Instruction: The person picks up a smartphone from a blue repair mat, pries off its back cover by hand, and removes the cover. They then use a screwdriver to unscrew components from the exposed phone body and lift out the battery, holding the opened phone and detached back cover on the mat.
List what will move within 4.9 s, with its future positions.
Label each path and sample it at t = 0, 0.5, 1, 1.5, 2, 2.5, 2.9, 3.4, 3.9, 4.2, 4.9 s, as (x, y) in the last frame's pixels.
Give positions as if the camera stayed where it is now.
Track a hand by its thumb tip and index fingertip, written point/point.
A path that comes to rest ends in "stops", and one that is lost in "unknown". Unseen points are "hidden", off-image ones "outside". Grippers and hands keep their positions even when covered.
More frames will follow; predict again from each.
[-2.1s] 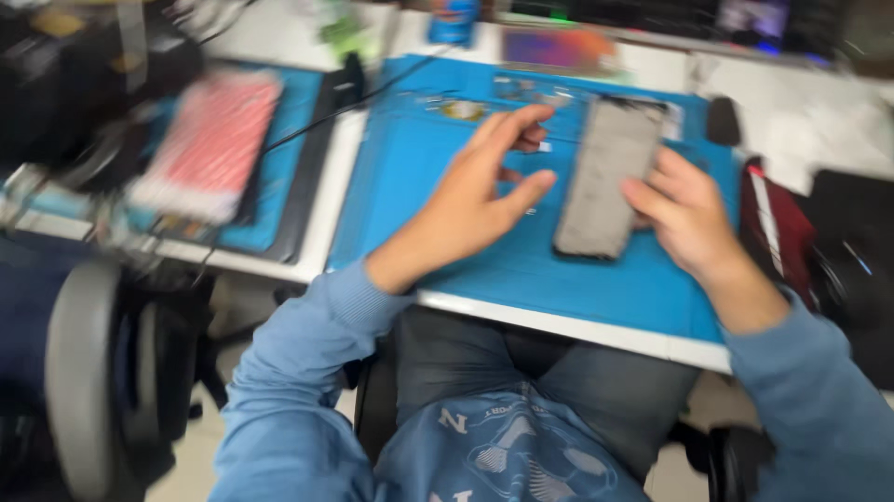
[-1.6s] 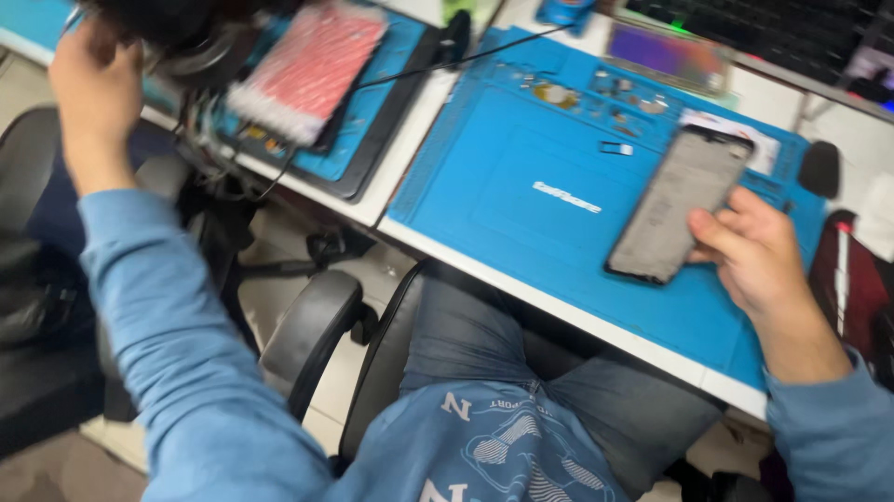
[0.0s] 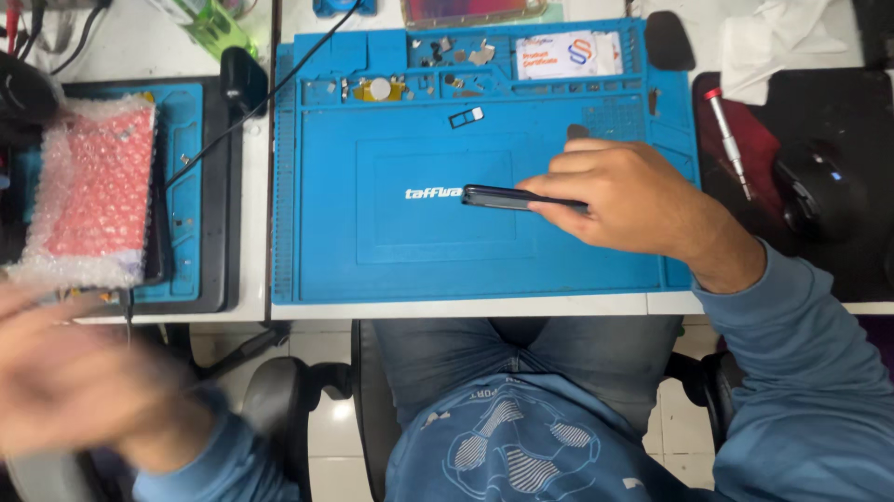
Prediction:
smartphone body: (525, 199) (513, 188) (466, 177) (466, 177) (467, 162) (460, 147) (457, 146) (464, 160) (470, 175) (465, 171) (460, 159)
dark phone back cover: (525, 197) (513, 183) (467, 172) (466, 166) (467, 151) (460, 144) (457, 139) (464, 160) (469, 181) (465, 178) (462, 147)
thin clear plastic pry piece: hidden hidden hidden hidden hidden hidden hidden (478, 94) (472, 105) (468, 113) (459, 129)
left hand: (145, 310)/(118, 287) (489, 199)/(524, 167) (450, 183)/(481, 152) (447, 182)/(454, 162) (447, 156)/(448, 144) (452, 152)/(451, 141) (450, 145)/(449, 134) (434, 148)/(444, 95) (443, 172)/(424, 146) (447, 173)/(417, 140) (442, 150)/(436, 132)
right hand: (535, 211)/(523, 192) (520, 201)/(529, 174) (483, 156)/(492, 146) (479, 185)/(484, 142) (476, 163)/(499, 134) (477, 151)/(500, 144) (479, 144)/(491, 139) (490, 137)/(501, 91) (474, 143)/(476, 113) (474, 143)/(481, 108) (486, 154)/(480, 133)

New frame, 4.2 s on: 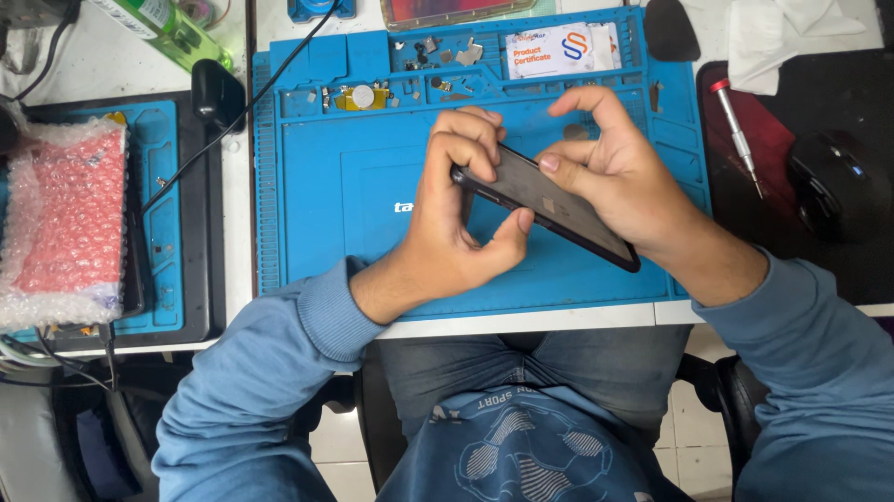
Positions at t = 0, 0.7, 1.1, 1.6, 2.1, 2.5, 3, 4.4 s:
smartphone body: (545, 206) (536, 189) (545, 204) (535, 204) (537, 212) (520, 214) (523, 212) (533, 218)
dark phone back cover: (545, 216) (540, 173) (548, 193) (538, 190) (538, 203) (523, 203) (523, 198) (533, 213)
thin clear plastic pry piece: (550, 124) (539, 149) (565, 182) (541, 182) (549, 171) (527, 196) (521, 187) (515, 196)
left hand: (526, 214)/(488, 172) (506, 176)/(498, 152) (518, 188)/(520, 171) (528, 196)/(522, 179) (502, 177)/(506, 176) (513, 203)/(510, 195) (507, 195)/(506, 190) (481, 174)/(498, 163)
right hand: (549, 162)/(556, 114) (581, 183)/(571, 153) (580, 165)/(574, 155) (552, 179)/(545, 124) (569, 156)/(554, 122) (531, 191)/(524, 150) (535, 188)/(533, 184) (532, 198)/(526, 198)

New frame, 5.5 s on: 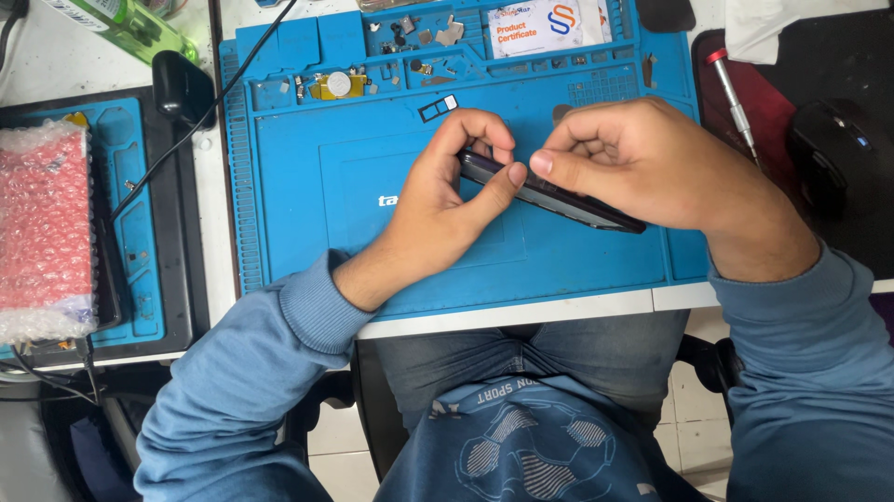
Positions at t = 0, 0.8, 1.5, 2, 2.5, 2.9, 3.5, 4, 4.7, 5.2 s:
smartphone body: (550, 194) (547, 191) (532, 191) (532, 203) (525, 148) (453, 58) (468, 142) (458, 137) (458, 133) (448, 146)
dark phone back cover: (550, 188) (547, 185) (532, 176) (536, 189) (525, 148) (453, 58) (471, 133) (459, 128) (461, 120) (447, 129)
small metal pry pick: (562, 113) (562, 113) (562, 113) (562, 113) (562, 113) (562, 113) (561, 137) (541, 150) (537, 142) (500, 142)
left hand: (522, 177)/(507, 150) (518, 173)/(503, 143) (516, 175)/(514, 158) (521, 186)/(521, 172) (494, 183)/(436, 81) (440, 122)/(432, 82) (427, 130)/(411, 113) (426, 103)/(411, 103) (421, 97)/(408, 102) (428, 116)/(414, 119)
right hand: (543, 169)/(542, 171) (548, 177)/(553, 180) (537, 181)/(525, 161) (529, 214)/(549, 166) (546, 143)/(553, 120) (584, 94)/(580, 67) (558, 155)/(563, 124) (554, 161)/(555, 141) (545, 147)/(557, 142) (501, 153)/(520, 164)

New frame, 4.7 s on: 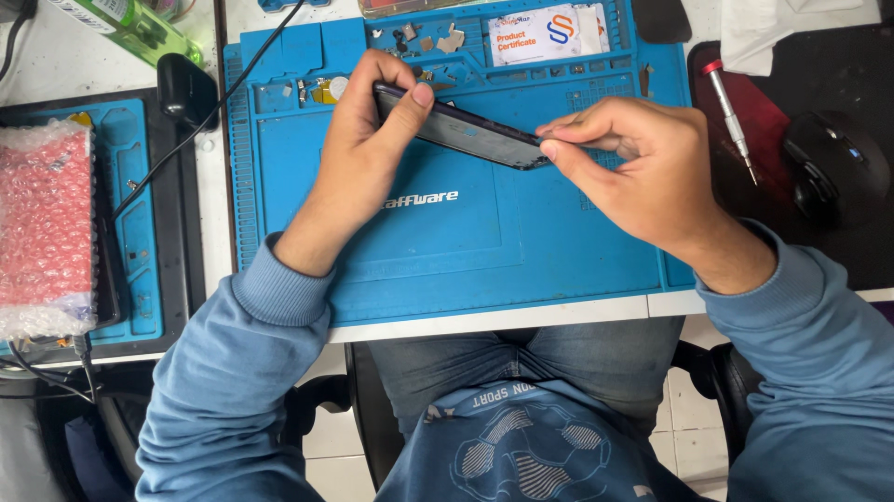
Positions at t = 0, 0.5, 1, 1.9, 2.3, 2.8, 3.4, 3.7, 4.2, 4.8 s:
smartphone body: (462, 130) (451, 141) (473, 162) (420, 182) (440, 174) (462, 183) (476, 189) (496, 172) (471, 159) (465, 166)
dark phone back cover: (465, 117) (451, 125) (472, 141) (423, 160) (447, 147) (469, 156) (481, 161) (493, 137) (471, 140) (465, 147)
small metal pry pick: (542, 141) (503, 140) (476, 145) (471, 186) (503, 163) (507, 161) (537, 140) (553, 128) (578, 115) (555, 134)
left hand: (425, 92)/(412, 98) (432, 112)/(418, 114) (430, 135)/(430, 132) (492, 214)/(364, 111) (476, 206)/(382, 95) (490, 210)/(425, 101) (508, 213)/(465, 127) (502, 212)/(472, 126) (481, 198)/(486, 120) (473, 192)/(500, 128)
right hand: (550, 145)/(562, 140) (505, 150)/(524, 161) (486, 147)/(498, 144) (474, 196)/(500, 187) (523, 169)/(545, 152) (511, 172)/(531, 163) (505, 178)/(514, 175) (567, 134)/(576, 118) (594, 109)/(607, 96) (561, 129)/(576, 122)

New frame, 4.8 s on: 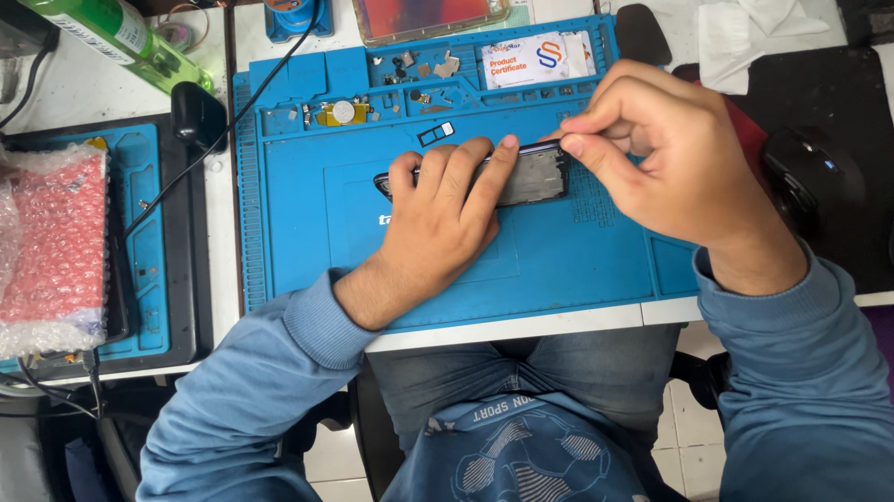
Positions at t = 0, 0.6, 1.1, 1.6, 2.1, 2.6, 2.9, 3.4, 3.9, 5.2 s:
smartphone body: (475, 176) (476, 185) (452, 147) (440, 164) (457, 189) (445, 184) (453, 171) (461, 184) (472, 189) (504, 197)
dark phone back cover: (475, 158) (477, 165) (456, 122) (443, 155) (456, 177) (445, 168) (455, 150) (460, 178) (475, 181) (508, 184)
small metal pry pick: (562, 142) (527, 156) hidden hidden hidden hidden hidden hidden (506, 124) (538, 119)
left hand: (482, 201)/(509, 138) (482, 215)/(510, 139) (423, 168)/(368, 62) (390, 123)/(404, 118) (419, 162)/(435, 141) (461, 202)/(445, 148) (472, 185)/(401, 109) (497, 218)/(414, 103) (469, 201)/(428, 86) outside
right hand: (567, 137)/(581, 130) (537, 161)/(548, 160) (529, 151)/(544, 159) (501, 180)/(507, 173) (480, 184)/(481, 169) (463, 186)/(465, 188) (473, 166)/(483, 166) (474, 196)/(487, 169) (516, 220)/(497, 120) (525, 242)/(527, 108)

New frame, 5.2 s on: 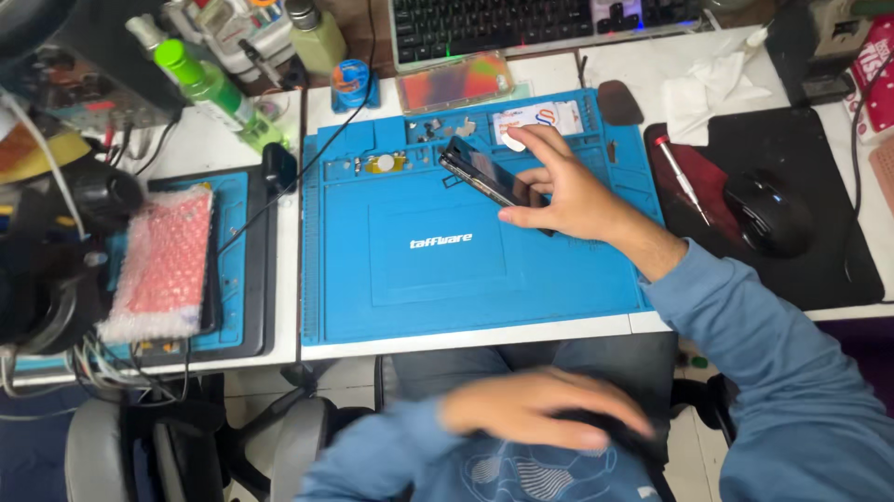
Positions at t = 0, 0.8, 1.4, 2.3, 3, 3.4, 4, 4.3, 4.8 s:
smartphone body: (493, 190) (495, 255) (486, 199) (501, 214) (542, 245) (549, 244) (540, 235) stops
dark phone back cover: (496, 181) (497, 261) (483, 185) (502, 206) (546, 238) (551, 235) (566, 165) (585, 150) (574, 150)
small metal pry pick: (513, 139) (513, 221) hidden hidden hidden hidden (628, 92) (653, 71) (642, 72)
black SIM card tray: (454, 180) (454, 180) (454, 180) (454, 180) (454, 180) (454, 180) (454, 180) (484, 182) (483, 189)
left hand: (618, 469)/(651, 450) outside (615, 403)/(621, 423) (630, 397)/(616, 404) (553, 437)/(582, 409) (507, 282)/(508, 198) (469, 154)/(472, 148) (476, 178)/(473, 161) (477, 179)/(475, 170)
right hand: (507, 218)/(506, 134) (503, 305)/(497, 207) (498, 235)/(493, 142) (517, 257)/(510, 161) (575, 288)/(544, 190) (582, 279)/(548, 183) (631, 127)/(629, 87) (652, 111)/(653, 65) (640, 112)/(642, 64)

